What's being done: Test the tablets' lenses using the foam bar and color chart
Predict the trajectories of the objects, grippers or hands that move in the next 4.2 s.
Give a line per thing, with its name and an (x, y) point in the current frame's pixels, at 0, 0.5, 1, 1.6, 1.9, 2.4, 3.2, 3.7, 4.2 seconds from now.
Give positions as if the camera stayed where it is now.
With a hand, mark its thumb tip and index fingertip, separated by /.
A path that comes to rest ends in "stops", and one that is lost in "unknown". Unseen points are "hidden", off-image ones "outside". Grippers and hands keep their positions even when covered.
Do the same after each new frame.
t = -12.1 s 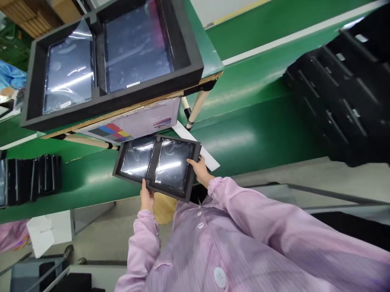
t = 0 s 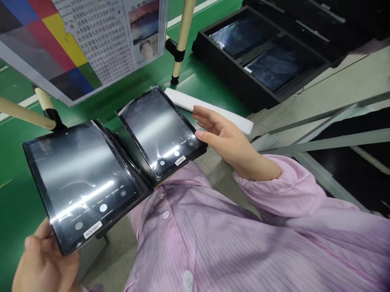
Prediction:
black tablet in plastic film: (82, 182) (83, 195) hidden (101, 103) (102, 106) (97, 103) (98, 186) (71, 222) (71, 222)
black tablet in plastic film: (160, 132) (160, 132) (160, 132) (160, 132) (160, 132) (160, 132) (160, 132) (160, 132) (178, 128)
left hand: (49, 220)/(65, 205) (60, 240)/(58, 212) (135, 202)/(35, 198) (160, 179)/(57, 197) (157, 176)/(64, 191) (155, 191)/(69, 183) (61, 239)/(48, 214) (76, 209)/(43, 200) (176, 168)/(151, 149)
right hand: (193, 134)/(191, 108) (141, 188)/(128, 142) (211, 94)/(159, 138) (194, 103)/(163, 129) (188, 107)/(150, 123) (188, 107)/(146, 116) (144, 145)/(108, 55) (180, 108)/(174, 100) (186, 97)/(175, 92)

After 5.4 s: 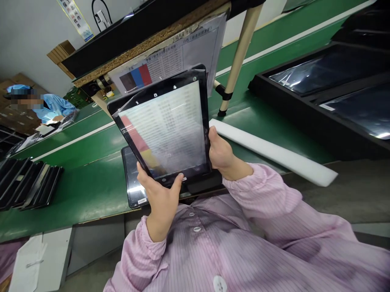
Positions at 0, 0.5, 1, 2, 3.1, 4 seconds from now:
black tablet in plastic film: (166, 131) (163, 131) (186, 148) (196, 151) (196, 151) (205, 149)
left hand: (180, 174)/(137, 162) (180, 175)/(139, 163) (147, 171)/(137, 156) (155, 181)/(157, 165) (151, 174)/(154, 166) (189, 171)/(171, 149)
right hand: (209, 122)/(180, 130) (211, 123)/(183, 128) (229, 122)/(206, 94) (195, 150)/(188, 148) (225, 140)/(210, 140) (216, 141)/(216, 125)

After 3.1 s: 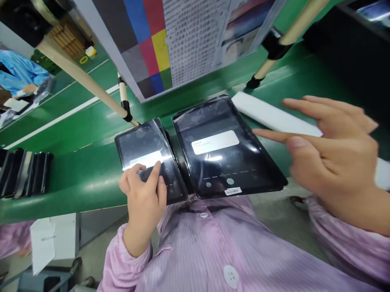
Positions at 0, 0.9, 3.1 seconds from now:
black tablet in plastic film: (225, 148) (254, 155) hidden
left hand: (156, 177)/(159, 164) (223, 192)/(190, 150) unknown
right hand: (291, 137)/(254, 132) (270, 138)/(265, 106) unknown

